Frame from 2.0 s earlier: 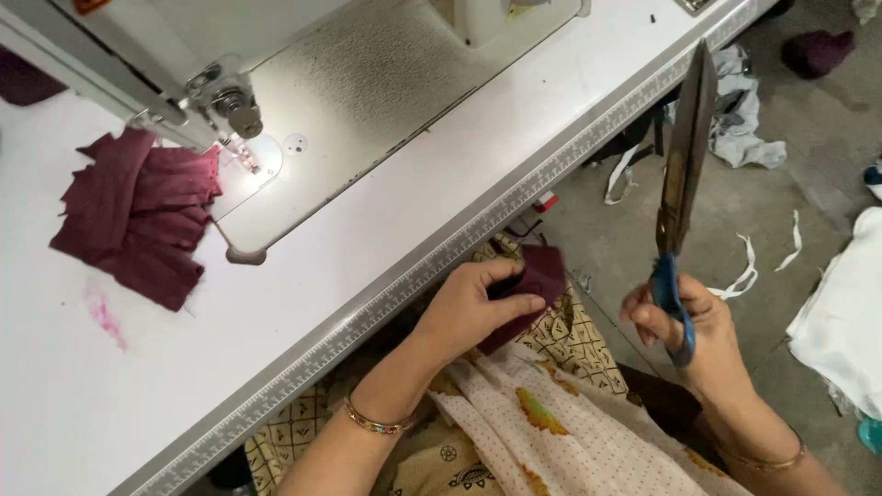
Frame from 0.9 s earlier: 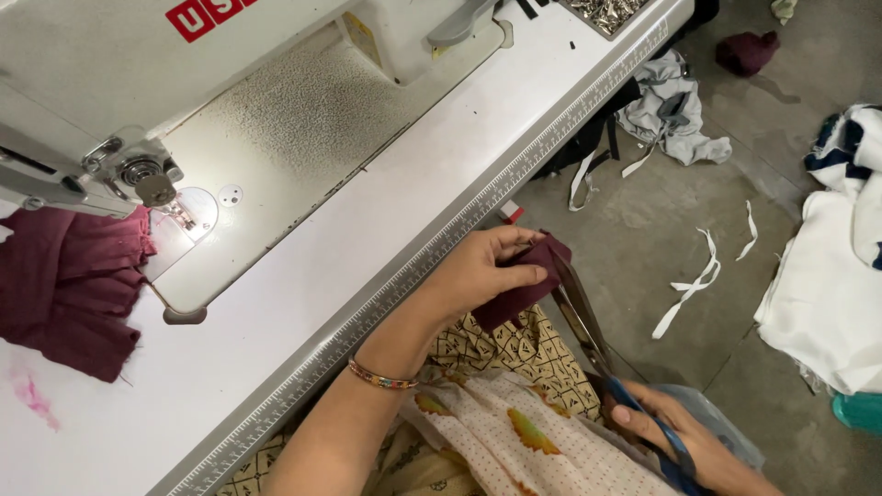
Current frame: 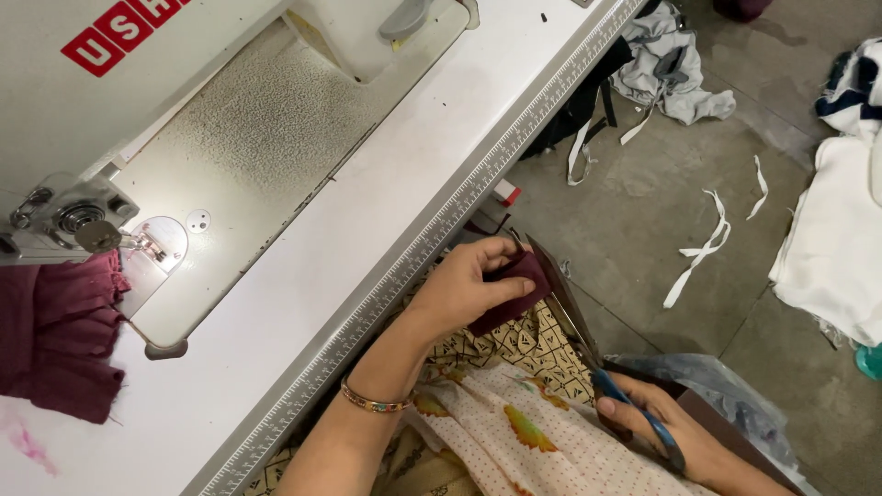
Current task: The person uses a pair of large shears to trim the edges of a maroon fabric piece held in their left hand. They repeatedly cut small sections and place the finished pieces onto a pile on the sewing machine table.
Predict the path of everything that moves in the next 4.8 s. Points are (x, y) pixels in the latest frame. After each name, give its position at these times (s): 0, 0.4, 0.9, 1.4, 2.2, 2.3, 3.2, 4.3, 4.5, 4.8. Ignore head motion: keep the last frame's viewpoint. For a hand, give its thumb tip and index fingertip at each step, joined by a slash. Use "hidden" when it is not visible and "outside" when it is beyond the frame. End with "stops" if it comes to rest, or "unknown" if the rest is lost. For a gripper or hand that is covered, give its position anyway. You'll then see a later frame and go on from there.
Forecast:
large blue-handled shears: (590, 358) (592, 362) (599, 358) (601, 354) (613, 249) (617, 249) (594, 347) (593, 352) stops
small maroon fabric piece: (513, 292) (515, 291) (517, 299) (517, 293) (547, 296) (546, 294) (532, 234) stops
left hand: (527, 287)/(532, 264) (531, 286)/(537, 269) (537, 296)/(542, 273) (534, 284)/(534, 255) (554, 320)/(544, 263) (555, 323)/(565, 286) (557, 270)/(528, 197) (557, 274)/(525, 199) stops
right hand: (596, 399)/(591, 403) (600, 403)/(600, 420) (606, 403)/(607, 413) (606, 394)/(612, 413) (570, 324)/(586, 315) (574, 326)/(590, 314) (596, 392)/(590, 382) (591, 388)/(589, 392) (590, 388)/(585, 395) (590, 393)/(582, 389)

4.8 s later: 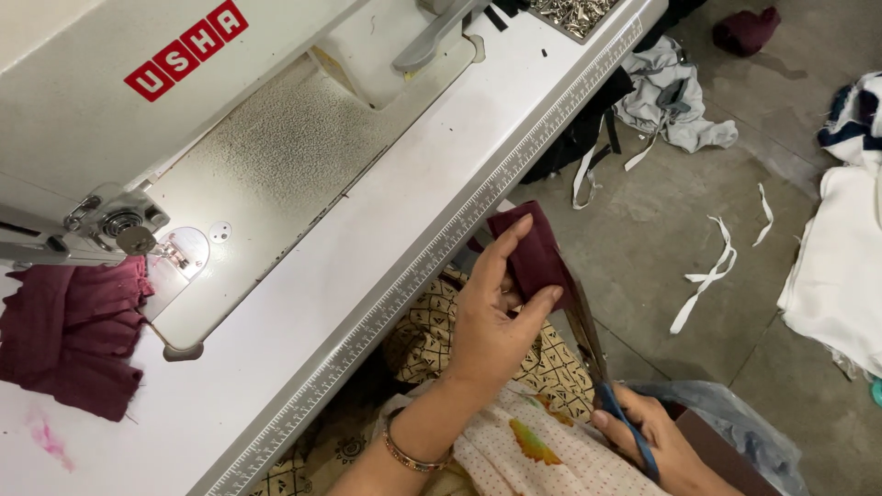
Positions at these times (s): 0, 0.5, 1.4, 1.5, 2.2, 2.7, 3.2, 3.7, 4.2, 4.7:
large blue-handled shears: (598, 372) (599, 365) (613, 362) (613, 364) (590, 368) (593, 370) (643, 278) (645, 254) (657, 266) (590, 363)
small maroon fabric piece: (532, 255) (556, 275) (534, 292) (525, 292) (531, 306) (529, 306) (562, 353) (525, 311) (510, 292) (478, 255)
left hand: (559, 292)/(530, 221) (576, 315)/(558, 238) (546, 291)/(522, 230) (535, 283)/(507, 226) (537, 288)/(539, 293) (538, 289)/(538, 294) (581, 366)/(579, 292) (523, 318)/(523, 311) (526, 297)/(529, 298) (496, 253)/(509, 242)
right hand: (593, 409)/(584, 406) (594, 402)/(593, 414) (607, 394)/(603, 407) (611, 401)/(610, 407) (589, 407)/(598, 418) (592, 404)/(596, 427) (594, 354)/(598, 335) (574, 318)/(597, 313) (595, 328)/(611, 329) (598, 407)/(594, 409)

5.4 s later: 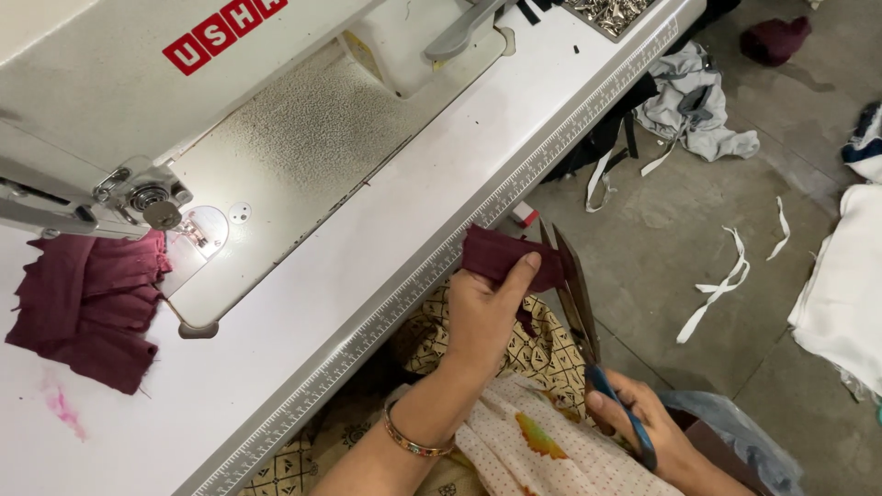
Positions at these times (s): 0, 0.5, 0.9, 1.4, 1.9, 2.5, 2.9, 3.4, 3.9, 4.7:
large blue-handled shears: (590, 355) (602, 360) (607, 360) (587, 362) (578, 356) (584, 354) (589, 351) (591, 351) (593, 347) (610, 266)
small maroon fabric piece: (513, 259) (509, 257) (521, 250) (500, 232) (508, 242) (512, 244) (536, 258) (541, 266) (546, 276) (141, 382)
small maroon fabric piece: (103, 358) (103, 358) (103, 358) (103, 358) (103, 358) (103, 358) (103, 358) (103, 358) (103, 358) (122, 359)
left hand: (536, 259)/(540, 266) (529, 258)/(532, 269) (528, 266)/(502, 235) (531, 266)/(516, 232) (538, 281)/(509, 213) (538, 286)/(513, 213) (558, 300)/(526, 215) (563, 307)/(526, 215) (565, 317)/(537, 228) (136, 373)/(121, 353)
right hand: (589, 390)/(579, 400) (597, 396)/(605, 415) (604, 397)/(595, 391) (586, 398)/(587, 405) (576, 389)/(583, 402) (582, 390)/(590, 413) (588, 390)/(588, 403) (585, 390)/(589, 407) (590, 382)/(604, 408) (612, 312)/(602, 323)

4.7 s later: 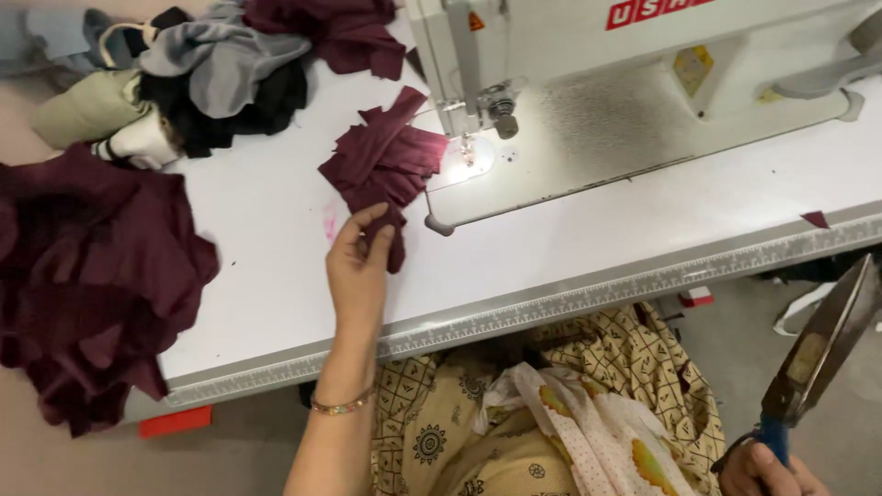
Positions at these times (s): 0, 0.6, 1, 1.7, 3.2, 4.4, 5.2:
large blue-handled shears: (788, 393) (760, 366) (760, 375) (718, 433) outside (787, 482) (722, 466)
small maroon fabric piece: (387, 237) (330, 222) stops
small maroon fabric piece: (404, 214) (379, 221) (395, 267) (582, 271) (795, 383) (790, 336) (784, 296)
left hand: (390, 229)/(388, 209) (410, 212)/(395, 215) (402, 268)/(386, 267) (569, 273)/(577, 212) (741, 393)/(774, 312) (727, 334)/(728, 278) (754, 346)/(753, 267)
right hand: (763, 438)/(741, 442) (736, 420)/(734, 432) (737, 427)/(743, 448) (720, 476)/(718, 466) outside outside outside/(699, 474)

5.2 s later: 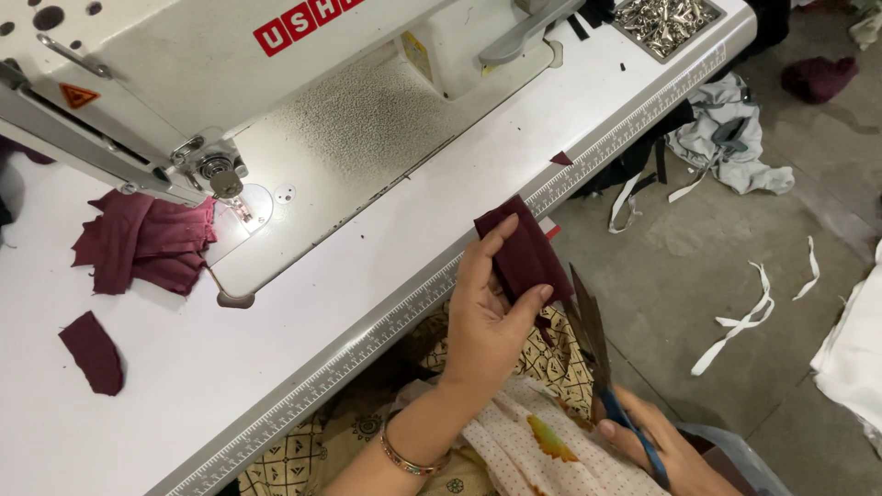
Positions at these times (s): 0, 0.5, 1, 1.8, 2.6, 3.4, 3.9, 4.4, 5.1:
large blue-handled shears: (601, 379) (596, 376) (601, 373) (605, 369) (609, 367) (608, 370) (609, 372) (619, 367) (659, 255)
small maroon fabric piece: (524, 254) (532, 260) (534, 254) (551, 261) (565, 274) (548, 295) (549, 299) (543, 297) (551, 328)
left hand: (551, 289)/(521, 219) (556, 296)/(526, 223) (561, 291)/(530, 218) (576, 301)/(548, 228) (581, 306)/(562, 241) (555, 285)/(558, 279) (557, 290)/(562, 282) (553, 284)/(558, 279) (547, 314)/(553, 308)
right hand: (598, 417)/(591, 392) (591, 414)/(594, 416) (597, 408)/(601, 420) (597, 401)/(600, 414) (601, 399)/(616, 423) (604, 406)/(591, 401) (604, 406)/(592, 406) (617, 404)/(621, 420) (595, 331)/(615, 319)

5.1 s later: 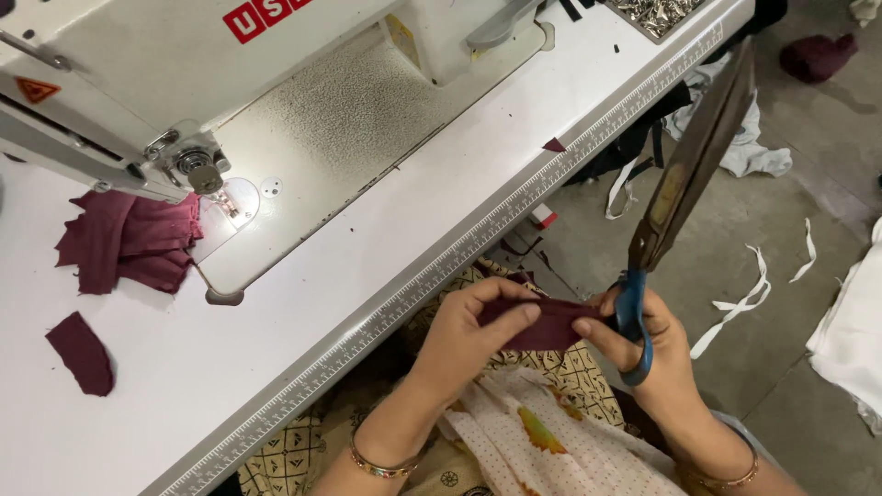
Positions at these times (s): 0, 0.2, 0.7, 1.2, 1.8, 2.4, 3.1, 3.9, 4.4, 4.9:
large blue-handled shears: (645, 248) (657, 239) (631, 310) (590, 368) (586, 363) (596, 371) (601, 371) (582, 366) (585, 363) (589, 359)
small maroon fabric piece: (537, 325) (533, 304) (492, 280) (475, 266) (486, 268) (492, 265) (501, 248) (510, 250) (511, 252) (532, 267)
left hand: (531, 312)/(538, 306) (526, 333)/(542, 309) (513, 289)/(517, 282) (500, 270)/(509, 256) (511, 273)/(519, 272) (519, 273)/(526, 279) (521, 278)/(516, 239) (539, 292)/(507, 222) (541, 292)/(508, 222) (559, 312)/(524, 234)
right hand: (582, 327)/(603, 315) (579, 312)/(601, 303) (613, 371)/(620, 368) (601, 407)/(593, 402) (589, 399)/(584, 403) (592, 406)/(599, 422) (600, 405)/(595, 408) (577, 399)/(580, 408) (578, 397)/(582, 408) (578, 392)/(575, 394)

